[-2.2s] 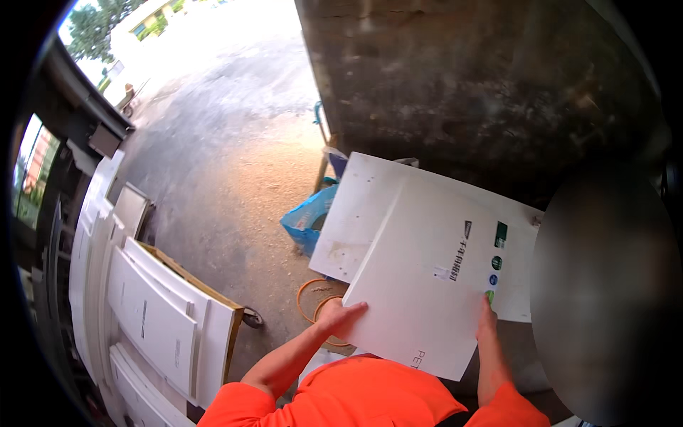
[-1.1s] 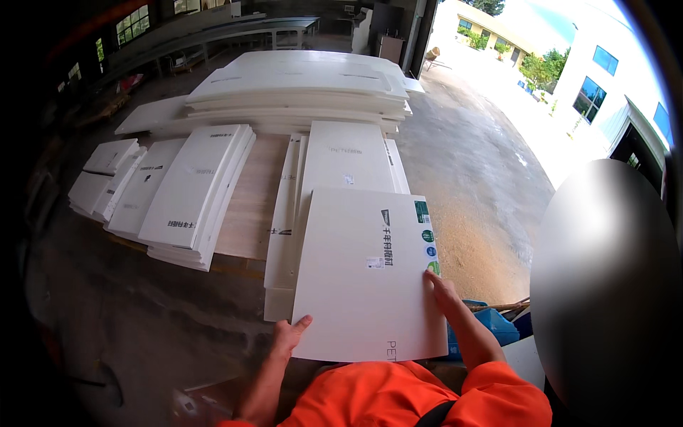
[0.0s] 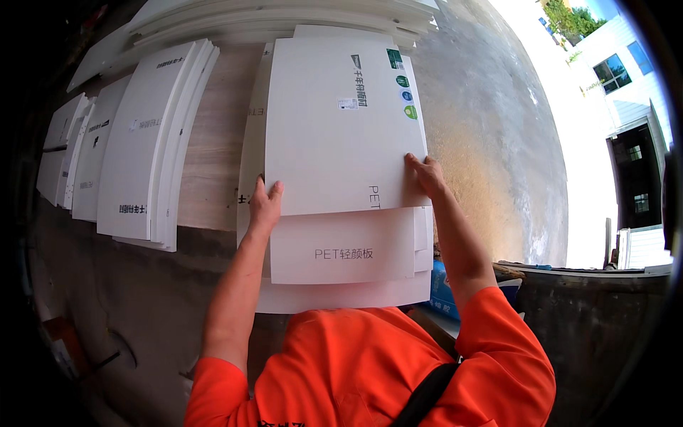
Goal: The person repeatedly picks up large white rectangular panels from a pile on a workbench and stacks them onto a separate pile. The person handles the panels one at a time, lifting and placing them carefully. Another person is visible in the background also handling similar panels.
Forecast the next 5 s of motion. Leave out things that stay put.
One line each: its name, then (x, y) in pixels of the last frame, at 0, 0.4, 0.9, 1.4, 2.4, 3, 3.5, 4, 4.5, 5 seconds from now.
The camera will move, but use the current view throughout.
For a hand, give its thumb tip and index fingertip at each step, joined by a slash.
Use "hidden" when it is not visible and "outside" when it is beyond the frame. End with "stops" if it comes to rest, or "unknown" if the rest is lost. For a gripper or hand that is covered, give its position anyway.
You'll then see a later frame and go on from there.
white panel with green logos: (344, 123) (345, 125) (325, 126) (309, 151) (155, 169) (129, 146) (183, 142) (338, 113) (338, 116) (340, 124)
long white PET panel: (341, 240) (341, 240) (311, 245) (308, 291) (206, 287) (167, 244) (131, 157) stops
left hand: (280, 182)/(270, 175) (273, 195)/(269, 200) (239, 201)/(241, 204) (237, 219)/(250, 223) (122, 209)/(129, 203) (104, 188)/(106, 199) (127, 180)/(133, 181) (268, 144)/(261, 152) (270, 174)/(260, 163) (262, 176)/(263, 170)
right hand: (410, 155)/(414, 163) (414, 186)/(417, 195) (383, 209)/(388, 217) (389, 251)/(383, 253) (244, 212)/(256, 213) (171, 182)/(182, 192) (245, 185)/(262, 206) (415, 170)/(415, 187) (401, 175)/(415, 171) (404, 181)/(412, 184)

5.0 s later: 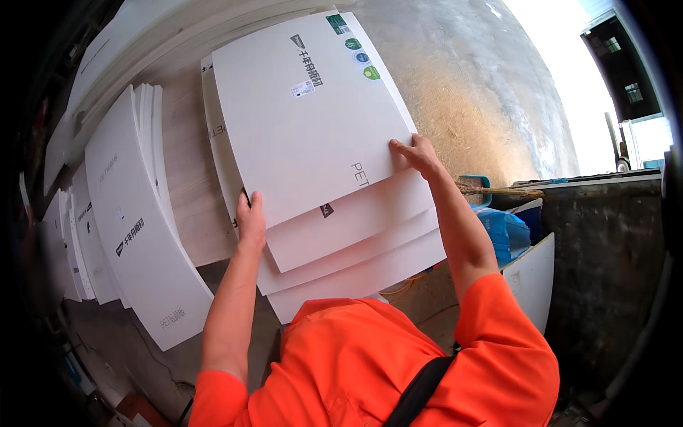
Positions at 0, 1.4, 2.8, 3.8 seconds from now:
white panel with green logos: (309, 112) (299, 97) stops
narrow white panels with drilled holes: (73, 241) (73, 241) (157, 311) (351, 225)
left hand: (255, 192)/(254, 185) (155, 366)/(158, 360) (140, 324)/(144, 327) (293, 241)/(287, 239)
right hand: (394, 143)/(403, 143) (129, 272)/(124, 251) (181, 316)/(185, 308) (405, 223)/(421, 224)

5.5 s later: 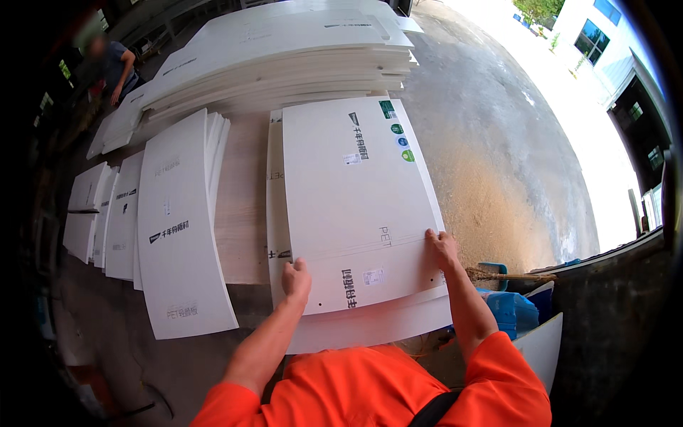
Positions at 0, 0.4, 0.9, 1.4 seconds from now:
left hand: (301, 259)/(296, 266) (294, 273)/(296, 278) (179, 340)/(187, 339) (187, 341)/(202, 338)
right hand: (430, 231)/(434, 240) (441, 226)/(449, 230) (268, 308)/(275, 294) (324, 323)/(326, 322)

